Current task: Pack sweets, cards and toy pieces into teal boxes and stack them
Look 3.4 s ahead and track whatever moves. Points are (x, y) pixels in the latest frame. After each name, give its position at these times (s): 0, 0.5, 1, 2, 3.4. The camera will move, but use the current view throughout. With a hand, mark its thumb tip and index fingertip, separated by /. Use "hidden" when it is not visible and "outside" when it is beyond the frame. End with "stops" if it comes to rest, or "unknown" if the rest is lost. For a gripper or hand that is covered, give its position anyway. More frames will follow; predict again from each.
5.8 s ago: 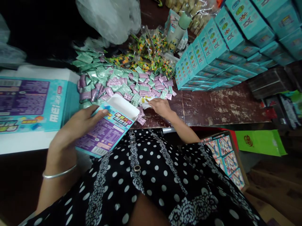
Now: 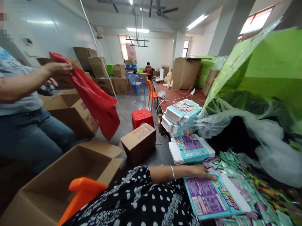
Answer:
teal box with purple label: (213, 196) (206, 191) (204, 190) (208, 192) (206, 193)
left hand: (224, 183)/(213, 181) (221, 182)/(213, 184) (215, 178)/(208, 180) (221, 182)/(210, 182) (217, 181)/(210, 183)

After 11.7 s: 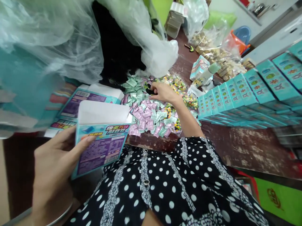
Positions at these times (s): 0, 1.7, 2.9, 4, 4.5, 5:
teal box with purple label: hidden hidden (144, 131) (151, 131) (149, 129) (155, 143)
clear bag of colourful toy pieces: hidden (178, 118) (186, 113) hidden hidden hidden
right hand: (152, 96)/(151, 91) (176, 126)/(181, 132) (190, 101)/(196, 103) (168, 119)/(165, 118) (183, 108)/(175, 100) (169, 125)/(169, 124)

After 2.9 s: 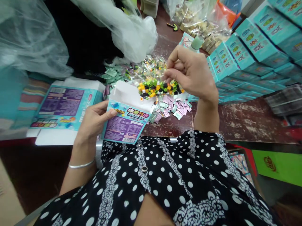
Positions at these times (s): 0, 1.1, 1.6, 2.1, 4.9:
teal box with purple label: (126, 117) (134, 116) (132, 115) (141, 128) hidden
left hand: (121, 111)/(120, 106) (127, 109)/(124, 105) (124, 106)/(109, 90) (127, 105)/(122, 110) (130, 130)/(121, 115)
right hand: (161, 74)/(166, 74) (147, 100)/(143, 100) (156, 84)/(151, 79) (151, 107)/(154, 108) (197, 102)/(202, 90)

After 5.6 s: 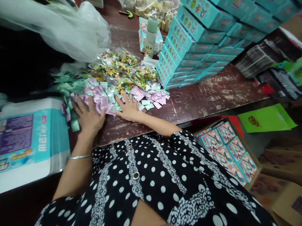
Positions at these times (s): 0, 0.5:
right hand: (113, 111)/(115, 96) (139, 101)/(139, 89)

